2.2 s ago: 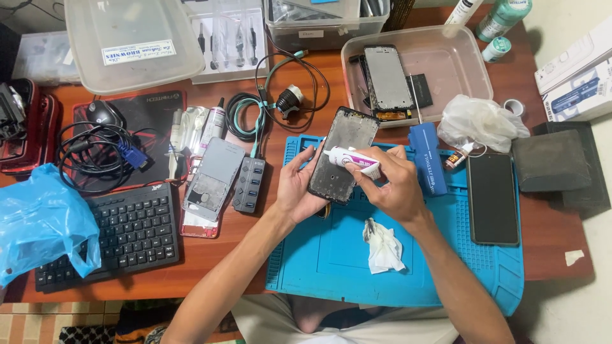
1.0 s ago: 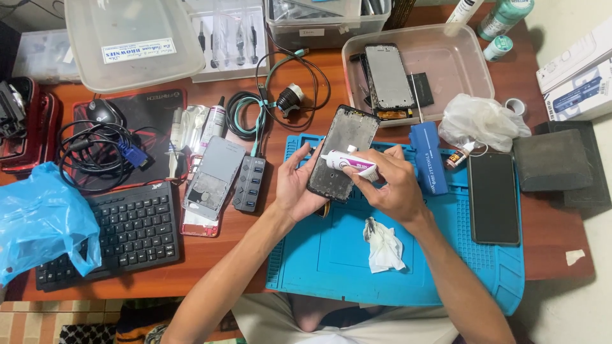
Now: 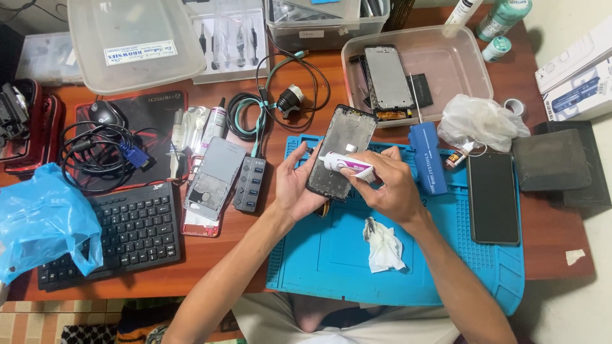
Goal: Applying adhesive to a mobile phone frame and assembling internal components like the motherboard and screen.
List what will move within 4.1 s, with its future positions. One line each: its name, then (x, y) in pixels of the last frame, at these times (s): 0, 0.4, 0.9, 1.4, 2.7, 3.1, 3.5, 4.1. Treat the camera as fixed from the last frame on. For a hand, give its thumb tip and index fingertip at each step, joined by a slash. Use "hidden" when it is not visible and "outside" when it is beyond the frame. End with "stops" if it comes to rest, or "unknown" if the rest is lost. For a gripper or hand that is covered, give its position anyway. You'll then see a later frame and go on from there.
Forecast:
white and purple adhesive tube: (349, 166) (346, 169) (340, 188) (339, 188) (340, 183) stops
right hand: (345, 173)/(343, 157) (342, 177)/(340, 162) (335, 195)/(331, 181) (334, 196)/(331, 181) (335, 191)/(333, 177) (336, 189)/(333, 176) stops

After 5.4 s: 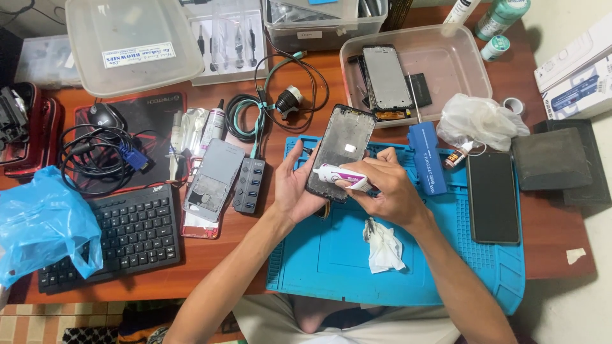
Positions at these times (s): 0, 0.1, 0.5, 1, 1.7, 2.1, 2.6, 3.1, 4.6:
black and gray phone frame: (340, 152) (341, 152) (340, 152) (341, 153) (342, 152) (343, 152) (344, 153) (339, 168) (340, 176)
white and purple adhesive tube: (343, 176) (343, 176) (344, 173) (347, 172) (349, 169) (352, 165) (356, 161) (392, 141) (378, 147)
left hand: (301, 140)/(332, 135) (300, 140)/(332, 135) (301, 140)/(333, 135) (301, 141)/(333, 136) (301, 143)/(333, 137) (302, 143)/(333, 137) (302, 145)/(333, 139) (320, 145)/(347, 144) (332, 151)/(354, 160)
right hand: (342, 188)/(340, 169) (342, 186)/(341, 168) (343, 184)/(341, 167) (345, 181)/(341, 165) (346, 178)/(345, 160) (348, 174)/(348, 156) (351, 165)/(352, 152) (390, 140)/(391, 141) (372, 146)/(379, 147)

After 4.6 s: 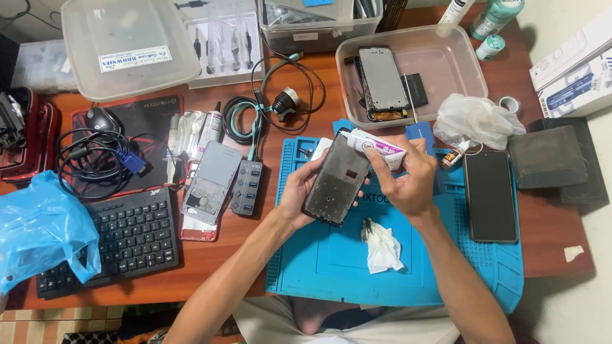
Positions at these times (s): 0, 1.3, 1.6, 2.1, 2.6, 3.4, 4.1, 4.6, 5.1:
white and purple adhesive tube: (375, 147) (370, 150) (368, 151) (368, 153) (367, 153) (365, 156) stops
right hand: (369, 147)/(375, 147) (365, 148)/(370, 149) (365, 151)/(369, 149) (364, 152)/(367, 151) (362, 154)/(365, 151) (361, 155)/(362, 152) (359, 159)/(359, 156) stops

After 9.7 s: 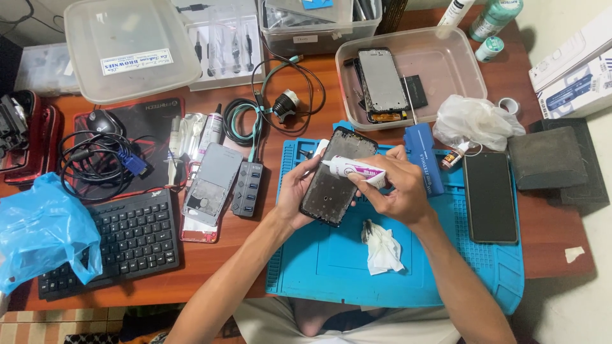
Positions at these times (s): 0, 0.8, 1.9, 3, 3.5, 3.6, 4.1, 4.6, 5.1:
black and gray phone frame: (337, 178) (336, 177) (310, 150) (295, 127) (298, 131) (296, 131) (295, 133) (287, 124) (270, 146)
white and purple adhesive tube: (358, 171) (355, 172) (387, 131) (391, 191) (396, 202) stops
phone screen with orange flex cable: hidden hidden (327, 186) (327, 186) (327, 186) (327, 186) (327, 186) (327, 186) (327, 173)
left hand: (323, 155)/(346, 158) (323, 151)/(346, 161) (277, 132)/(311, 127) (247, 129)/(286, 122) (247, 133)/(290, 125) (245, 132)/(290, 124) (236, 131)/(291, 123) (268, 144)/(291, 127) (226, 127)/(263, 116)
right hand: (353, 172)/(353, 165) (352, 173)/(351, 167) (396, 135)/(389, 127) (367, 187)/(373, 171) unknown

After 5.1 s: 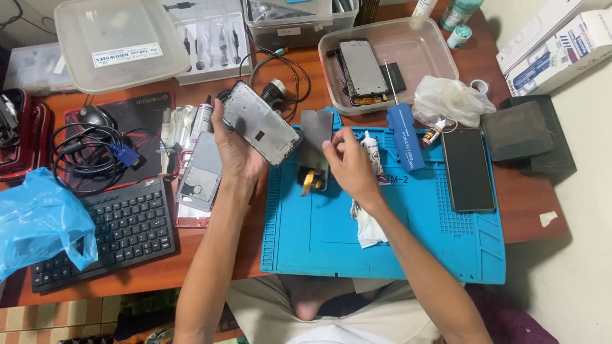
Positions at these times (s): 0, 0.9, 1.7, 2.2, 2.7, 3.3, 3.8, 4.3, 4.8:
black and gray phone frame: (260, 123) (276, 142) (300, 130) (309, 132) (294, 121) (303, 129) (308, 132) (309, 131) (300, 128)
phone screen with orange flex cable: (315, 148) (390, 72) (379, 84) (358, 94) (335, 103) (317, 123) (315, 126) (315, 126) (301, 122)
left hand: (217, 103)/(252, 96) (248, 116)/(286, 116) (279, 107)/(308, 110) (300, 133)/(315, 113) (285, 133)/(289, 94) (298, 146)/(295, 113) (303, 148)/(301, 116) (313, 137)/(309, 108) (286, 125)/(286, 107)
right hand: (326, 146)/(331, 148) (405, 83)/(388, 69) (363, 122)/(389, 82) (339, 144)/(368, 95) (335, 148)/(347, 102) (322, 159)/(319, 123) (321, 162)/(314, 130) (320, 163)/(311, 132) (315, 160)/(318, 121)

